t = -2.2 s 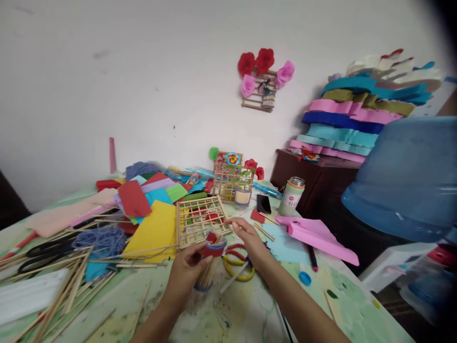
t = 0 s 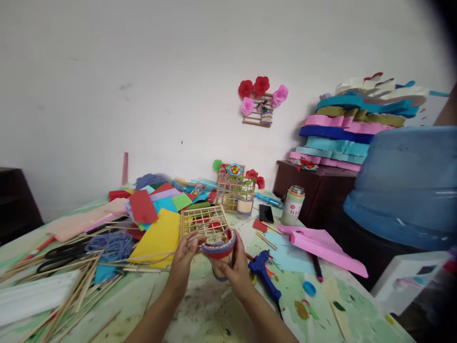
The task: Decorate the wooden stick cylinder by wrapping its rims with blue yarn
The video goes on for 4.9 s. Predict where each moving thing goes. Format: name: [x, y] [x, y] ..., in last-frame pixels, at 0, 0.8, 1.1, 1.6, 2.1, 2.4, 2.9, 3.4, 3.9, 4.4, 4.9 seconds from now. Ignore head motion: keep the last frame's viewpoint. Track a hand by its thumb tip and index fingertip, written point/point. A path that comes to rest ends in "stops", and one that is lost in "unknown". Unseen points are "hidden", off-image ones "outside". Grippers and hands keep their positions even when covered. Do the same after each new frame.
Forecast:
wooden stick cylinder with red band and blue yarn rims: [220, 253] [220, 257] [221, 256] [216, 263] [215, 266] [214, 268] [211, 274] [217, 262] [221, 254] [218, 259] [220, 261]
left hand: [197, 239]/[197, 231] [203, 244]/[201, 242] [208, 246]/[209, 252] [206, 250]/[207, 239] [204, 249]/[205, 240] [205, 249]/[206, 243] [201, 246]/[197, 244] [193, 240]/[196, 233] [206, 246]/[208, 252] [214, 252]/[214, 244] [214, 254]/[214, 245]
right hand: [219, 261]/[234, 229] [223, 250]/[236, 232] [223, 249]/[237, 232] [222, 253]/[227, 235] [220, 257]/[224, 239] [219, 259]/[224, 239] [217, 263]/[222, 238] [223, 253]/[230, 235] [215, 256]/[239, 236] [224, 250]/[230, 236] [234, 240]/[231, 236]

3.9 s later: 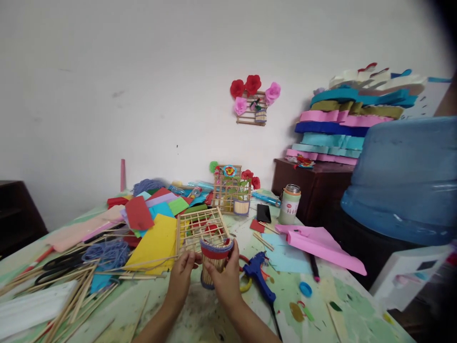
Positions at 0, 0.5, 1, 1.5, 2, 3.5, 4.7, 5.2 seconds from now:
wooden stick cylinder with red band and blue yarn rims: [214, 259] [208, 266] [211, 268] [217, 274] [212, 267] [194, 258] [196, 243] [200, 252]
left hand: [198, 252]/[201, 258] [206, 258]/[208, 249] [206, 260]/[208, 250] [210, 264]/[210, 250] [203, 260]/[202, 248] [184, 251]/[191, 245] [187, 249]/[187, 245] [188, 251]/[185, 246]
right hand: [207, 262]/[233, 240] [217, 256]/[223, 240] [226, 245]/[223, 241] [226, 246]/[224, 251] [239, 241]/[235, 248] [264, 233]/[261, 246] unknown

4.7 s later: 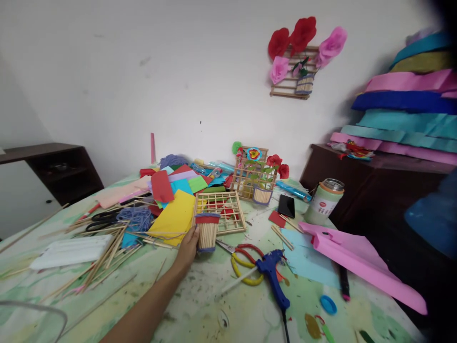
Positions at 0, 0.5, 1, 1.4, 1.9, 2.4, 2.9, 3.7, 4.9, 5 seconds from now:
wooden stick cylinder with red band and blue yarn rims: [207, 232] [209, 248] [209, 248] [209, 248] [213, 253] [225, 244] [210, 241] [206, 244] [225, 206] [232, 209]
left hand: [201, 229]/[202, 225] [201, 232]/[199, 227] [187, 266]/[186, 281] [183, 271]/[200, 269] [221, 274]/[227, 256] [226, 241]/[231, 228] [203, 234]/[206, 224] [213, 256]/[210, 231] [234, 214]/[224, 204] [238, 218]/[233, 206]

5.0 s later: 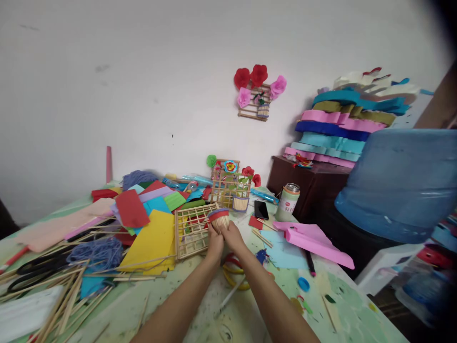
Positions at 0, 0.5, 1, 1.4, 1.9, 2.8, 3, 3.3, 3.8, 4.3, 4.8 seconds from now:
square wooden stick lattice frame: [196, 230] [199, 227] [201, 226] [203, 224] [206, 226] [206, 226] [205, 226] [205, 225] [205, 225] [204, 226] [203, 228]
left hand: [224, 228]/[217, 218] [199, 230]/[196, 221] unknown
right hand: [220, 223]/[220, 222] [222, 226]/[227, 224] [219, 229]/[226, 223] [222, 237]/[231, 229] stops

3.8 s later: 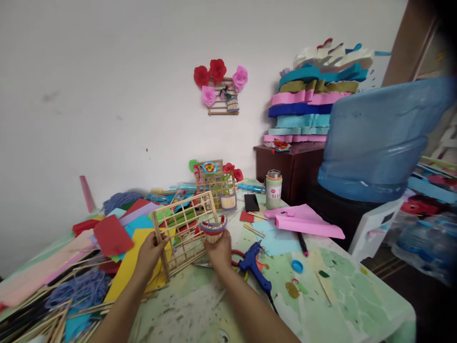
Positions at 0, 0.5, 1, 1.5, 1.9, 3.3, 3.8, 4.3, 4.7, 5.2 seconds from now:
wooden stick cylinder with red band and blue yarn rims: [208, 230] [207, 231] [208, 231] [215, 226] [211, 232] [227, 223] [230, 221] [225, 225] [223, 222] [212, 232]
square wooden stick lattice frame: [187, 233] [186, 235] [185, 237] [173, 228] [178, 210] [185, 230] [187, 230] [180, 235] [173, 236] [181, 226]
left hand: [172, 238]/[165, 235] [169, 238]/[166, 233] [167, 239]/[166, 233] [150, 228]/[149, 231] [163, 230]/[160, 231] [164, 238]/[161, 227] [178, 253]/[187, 242] [152, 243]/[155, 230] [136, 241]/[145, 233] [150, 242]/[156, 228]

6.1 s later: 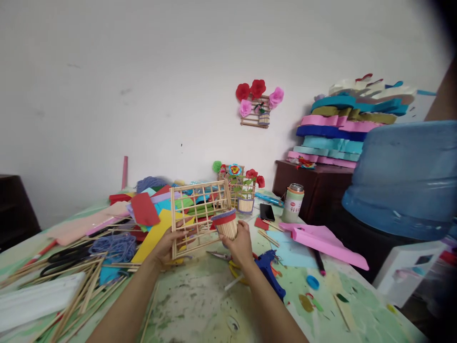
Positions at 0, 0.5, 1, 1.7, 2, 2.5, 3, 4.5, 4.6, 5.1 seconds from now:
left hand: [189, 234]/[189, 217] [192, 233]/[191, 216] [195, 236]/[196, 219] [193, 239]/[194, 220] [193, 238]/[195, 220] [192, 239]/[195, 221] [191, 240]/[196, 221] [192, 239]/[197, 222] stops

